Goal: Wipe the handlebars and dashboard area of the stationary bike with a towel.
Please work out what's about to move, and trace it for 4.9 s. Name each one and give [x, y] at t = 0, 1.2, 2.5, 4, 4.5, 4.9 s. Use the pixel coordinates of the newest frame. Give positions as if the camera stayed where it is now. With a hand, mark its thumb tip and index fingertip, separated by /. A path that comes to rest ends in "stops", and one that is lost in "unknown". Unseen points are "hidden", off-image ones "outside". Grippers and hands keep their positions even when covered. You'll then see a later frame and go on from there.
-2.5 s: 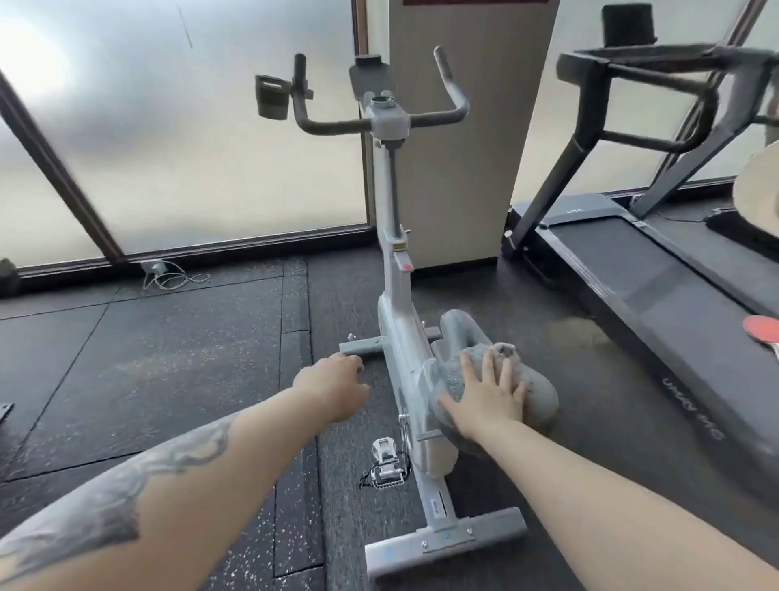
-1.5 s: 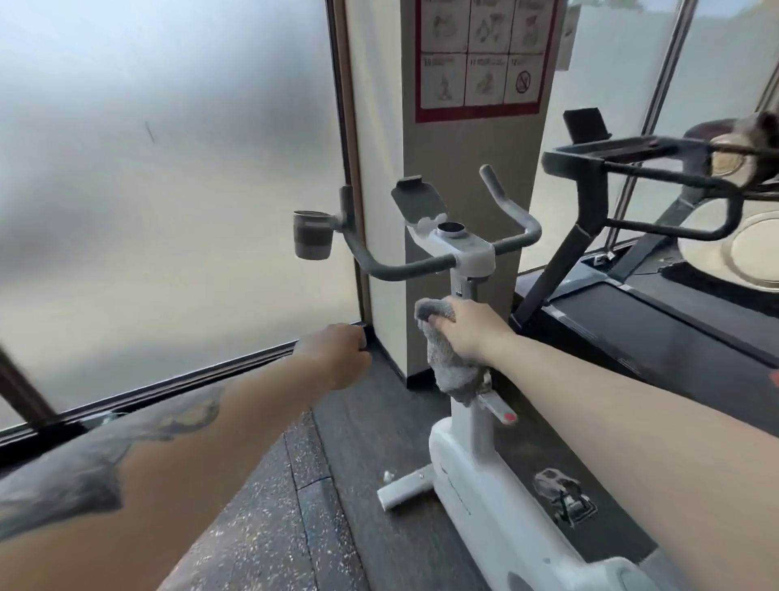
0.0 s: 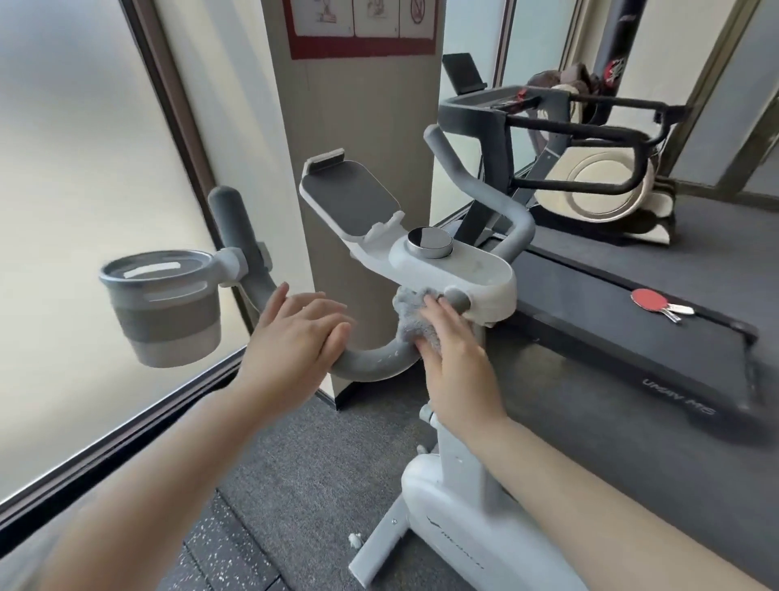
grey towel: [415, 316] [419, 310] [413, 315] [393, 329] [467, 322] [424, 317]
left hand: [345, 319]/[357, 324] [337, 315]/[360, 321] [348, 282]/[348, 302] [347, 318]/[348, 330] [348, 316]/[358, 326] [348, 316]/[356, 325]
right hand: [419, 336]/[417, 303] [426, 321]/[432, 311] [416, 341]/[407, 317] [424, 339]/[398, 312] [456, 320]/[473, 317] [450, 301]/[424, 294]

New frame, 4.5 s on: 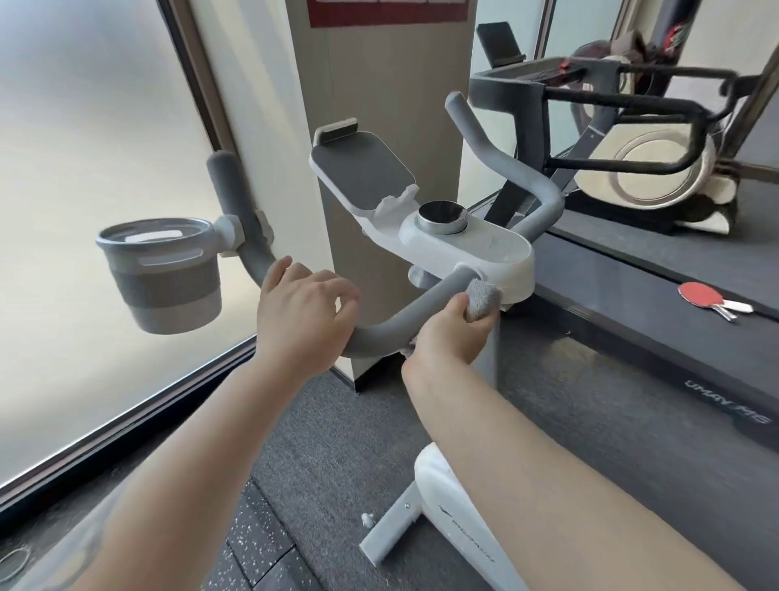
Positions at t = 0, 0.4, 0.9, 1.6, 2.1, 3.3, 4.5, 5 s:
grey towel: [477, 302] [429, 295] [437, 272] [343, 315] [296, 287] [284, 275] [368, 319] [392, 310]
left hand: [345, 290]/[358, 302] [346, 290]/[356, 301] [340, 285]/[361, 286] [263, 257]/[281, 224] [207, 212]/[224, 157] [232, 239]/[260, 235] [321, 291]/[339, 303] [317, 291]/[337, 302]
right hand: [464, 300]/[484, 297] [459, 279]/[430, 270] [417, 290]/[430, 268] [333, 351]/[330, 295] [303, 330]/[302, 273] [290, 314]/[290, 264] [367, 348]/[354, 316] [424, 312]/[404, 291]

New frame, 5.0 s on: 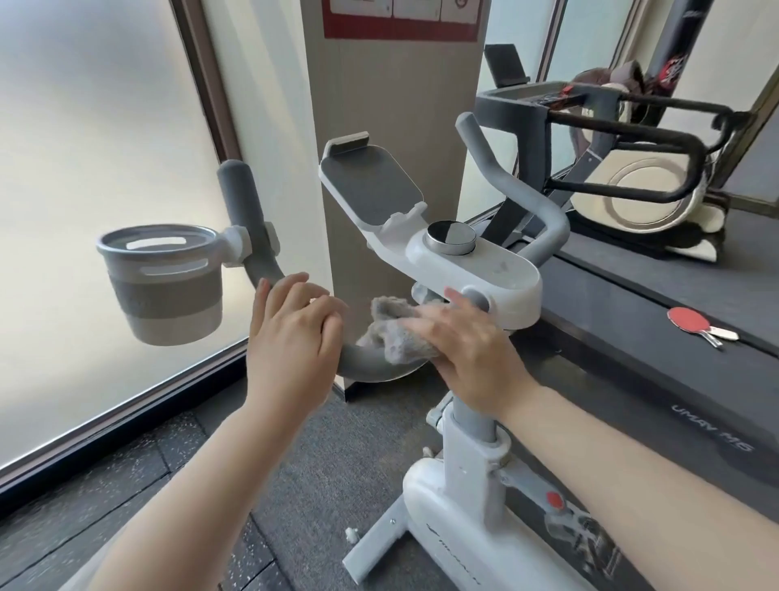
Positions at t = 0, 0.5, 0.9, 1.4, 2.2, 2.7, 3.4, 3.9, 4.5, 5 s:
grey towel: [399, 331] [440, 293] [451, 304] [432, 376] [457, 288] [454, 287] [442, 304] [450, 305] [452, 296] [396, 340]
left hand: [325, 310]/[343, 320] [350, 325]/[363, 342] [369, 327]/[379, 337] [372, 330]/[383, 338] [370, 331]/[382, 339] [377, 336]/[391, 344] [363, 279]/[350, 252] [350, 288]/[348, 267] [353, 284]/[358, 277] [336, 296]/[363, 292]
right hand: [432, 335]/[412, 313] [455, 311]/[453, 291] [456, 338]/[455, 306] [447, 359]/[429, 338] [454, 325]/[449, 296] [492, 305]/[478, 284] [439, 320]/[442, 288] [464, 334]/[452, 295] [491, 319]/[468, 280] [413, 366]/[400, 315]

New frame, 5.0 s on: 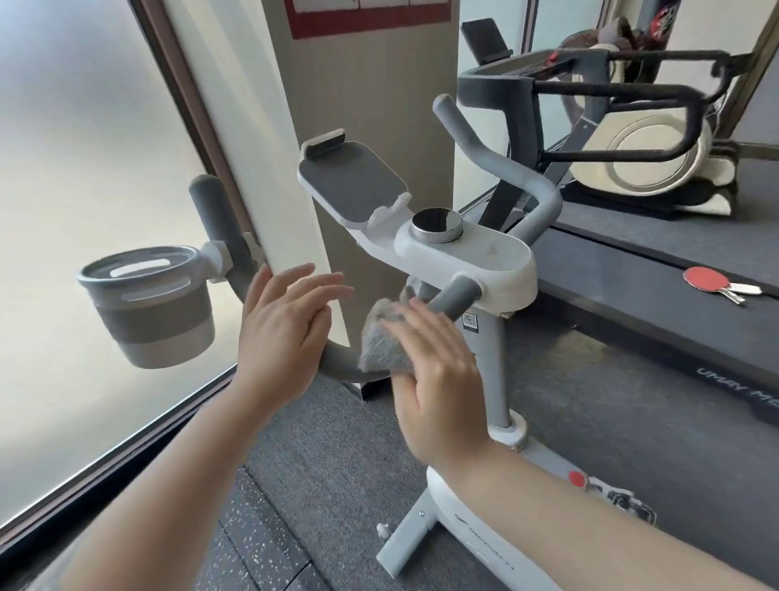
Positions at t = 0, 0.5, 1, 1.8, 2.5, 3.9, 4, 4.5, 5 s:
grey towel: [387, 336] [444, 335] [394, 372] [409, 311] [395, 317] [249, 270] [252, 294] [222, 246] [221, 195]
left hand: [321, 299]/[350, 292] [315, 302]/[349, 294] [313, 303]/[352, 297] [311, 305]/[349, 293] [304, 311]/[319, 280] [158, 276]/[182, 274] [152, 274]/[179, 269] [142, 255]/[197, 229] [112, 244]/[158, 252]
right hand: [408, 361]/[389, 311] [447, 332]/[452, 316] [403, 358]/[385, 337] [426, 330]/[422, 293] [419, 351]/[414, 303] [253, 297]/[252, 250] [274, 325]/[252, 281] [229, 286]/[208, 223] [236, 214]/[199, 179]

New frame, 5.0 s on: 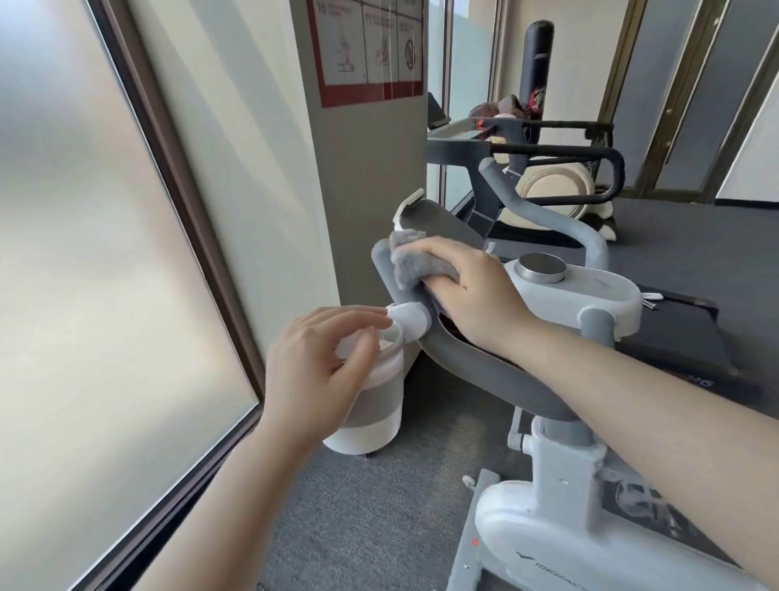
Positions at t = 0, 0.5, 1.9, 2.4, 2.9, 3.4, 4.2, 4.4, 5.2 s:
grey towel: [416, 260] [461, 347] [508, 371] [475, 350] [529, 381] [580, 328] [562, 339] [583, 369] [617, 355]
left hand: [371, 320]/[395, 322] [360, 324]/[364, 360] [400, 321]/[395, 342] [402, 314]/[392, 348] [463, 359]/[452, 341] [465, 364]/[449, 341] [538, 373]/[519, 370] stops
right hand: [430, 277]/[394, 246] [471, 382]/[462, 341] [515, 393]/[512, 347] [483, 373]/[482, 331] [573, 402]/[537, 361] [620, 328]/[604, 313] [589, 320]/[585, 310] [604, 375]/[578, 353] [594, 336]/[583, 322]

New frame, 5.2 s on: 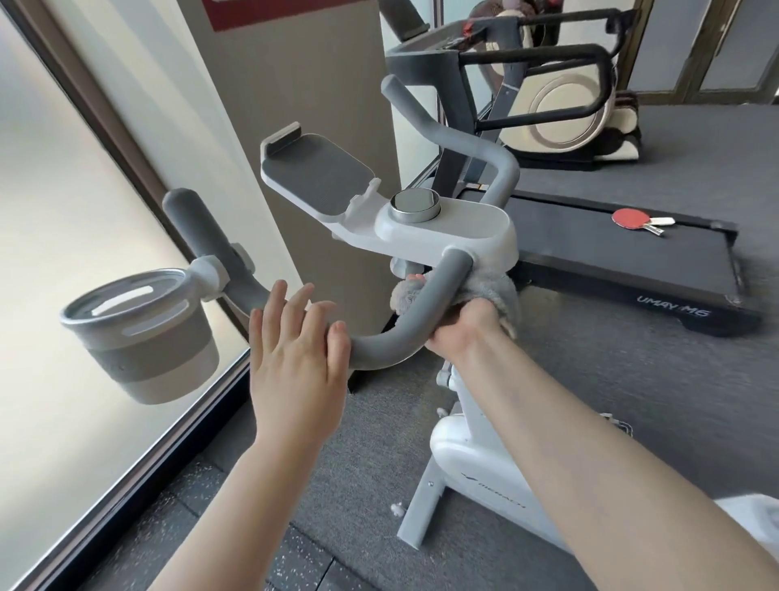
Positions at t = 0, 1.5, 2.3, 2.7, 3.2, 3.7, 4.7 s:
grey towel: [469, 296] [314, 304] [259, 324] [259, 321] [152, 176] [182, 289] [167, 371]
left hand: [329, 324]/[336, 316] [142, 294]/[141, 254] [136, 297]/[150, 276] [123, 327]/[145, 288] [116, 338]/[95, 246] [102, 341]/[137, 292] [100, 305]/[173, 277]
right hand: [449, 276]/[434, 263] [296, 329]/[259, 306] [292, 327]/[253, 303] [285, 333]/[247, 318] [147, 186]/[142, 163] [175, 299]/[159, 260] [158, 382]/[163, 347]

